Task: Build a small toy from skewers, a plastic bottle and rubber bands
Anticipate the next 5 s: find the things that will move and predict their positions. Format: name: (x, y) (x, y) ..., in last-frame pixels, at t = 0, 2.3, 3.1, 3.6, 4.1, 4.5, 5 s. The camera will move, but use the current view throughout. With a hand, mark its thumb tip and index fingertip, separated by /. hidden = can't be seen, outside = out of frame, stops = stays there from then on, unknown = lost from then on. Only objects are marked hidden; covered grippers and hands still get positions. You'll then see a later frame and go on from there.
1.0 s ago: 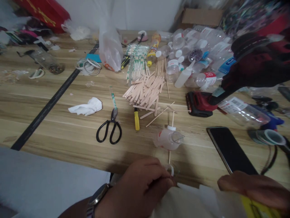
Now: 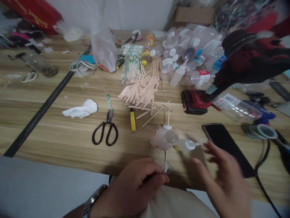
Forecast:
white plastic ring with string: (165, 168) (165, 177) (168, 175) (173, 174) (175, 178) (174, 177) (171, 176)
left hand: (164, 173)/(169, 185) (167, 196)/(151, 205) (167, 175)/(152, 188) (167, 183)/(172, 180) (169, 187)/(174, 196) (169, 179)/(167, 184) (171, 173)/(161, 175)
right hand: (195, 162)/(203, 143) (182, 187)/(187, 209) (192, 185)/(193, 206) (204, 185)/(199, 203) (207, 186)/(202, 204) (203, 187)/(200, 205) (184, 199)/(193, 212)

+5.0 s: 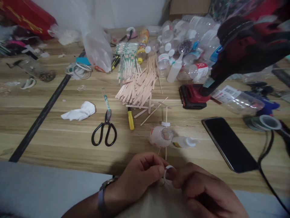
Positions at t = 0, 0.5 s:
left hand: (168, 170)/(159, 173) (166, 165)/(159, 171)
right hand: (182, 196)/(190, 209) (177, 186)/(183, 200)

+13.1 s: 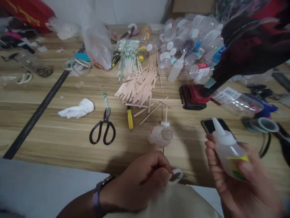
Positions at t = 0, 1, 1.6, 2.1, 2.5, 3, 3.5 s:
glue bottle with yellow label: (230, 155) (184, 128) stops
white plastic ring with string: (176, 176) (176, 171) (181, 170) (194, 171) (192, 161) (190, 153) hidden
clear plastic bottle with pink print: (160, 136) (160, 136) (160, 136) (160, 136) (160, 136) (160, 137) (155, 143)
left hand: (169, 169)/(165, 178) (174, 175)/(172, 181) (174, 176)/(178, 180) (169, 176)/(177, 173) (146, 147)/(142, 136) (161, 145)/(158, 126) (155, 150)/(154, 130)
right hand: (229, 156)/(229, 149) (208, 146)/(214, 136) (191, 172)/(185, 174) (204, 173)/(198, 174) unknown

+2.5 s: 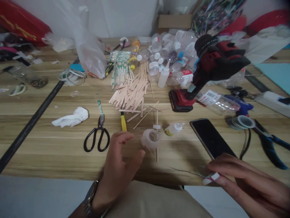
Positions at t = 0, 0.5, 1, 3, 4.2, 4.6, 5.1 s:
white plastic ring with string: (184, 160) (183, 154) hidden (174, 154) stops
clear plastic bottle with pink print: (151, 139) (151, 140) (146, 146) (145, 147) (148, 151) (141, 155) (154, 156)
white bottle cap with attached skewers: (157, 127) (157, 127) (157, 127) (151, 132) (153, 119) (153, 119) (169, 125)
left hand: (138, 149)/(133, 139) (153, 148)/(149, 129) (147, 152)/(145, 133) (149, 158)/(146, 134) (165, 152)/(157, 132) (150, 147)/(156, 139) (160, 130)/(170, 149)

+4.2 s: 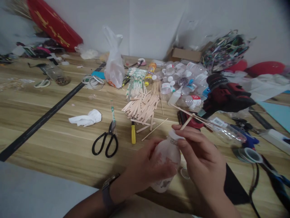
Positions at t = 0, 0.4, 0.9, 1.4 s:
clear plastic bottle with pink print: (164, 165) (160, 167) (169, 170) (171, 167)
white bottle cap with attached skewers: (176, 135) (175, 135) (185, 143) (188, 145)
left hand: (183, 168)/(170, 148) (171, 160)/(169, 154) (175, 146)/(183, 166) (177, 147)/(182, 159)
right hand: (176, 139)/(174, 134) (205, 134)/(213, 123) (188, 130)/(181, 130) (191, 136)/(188, 143)

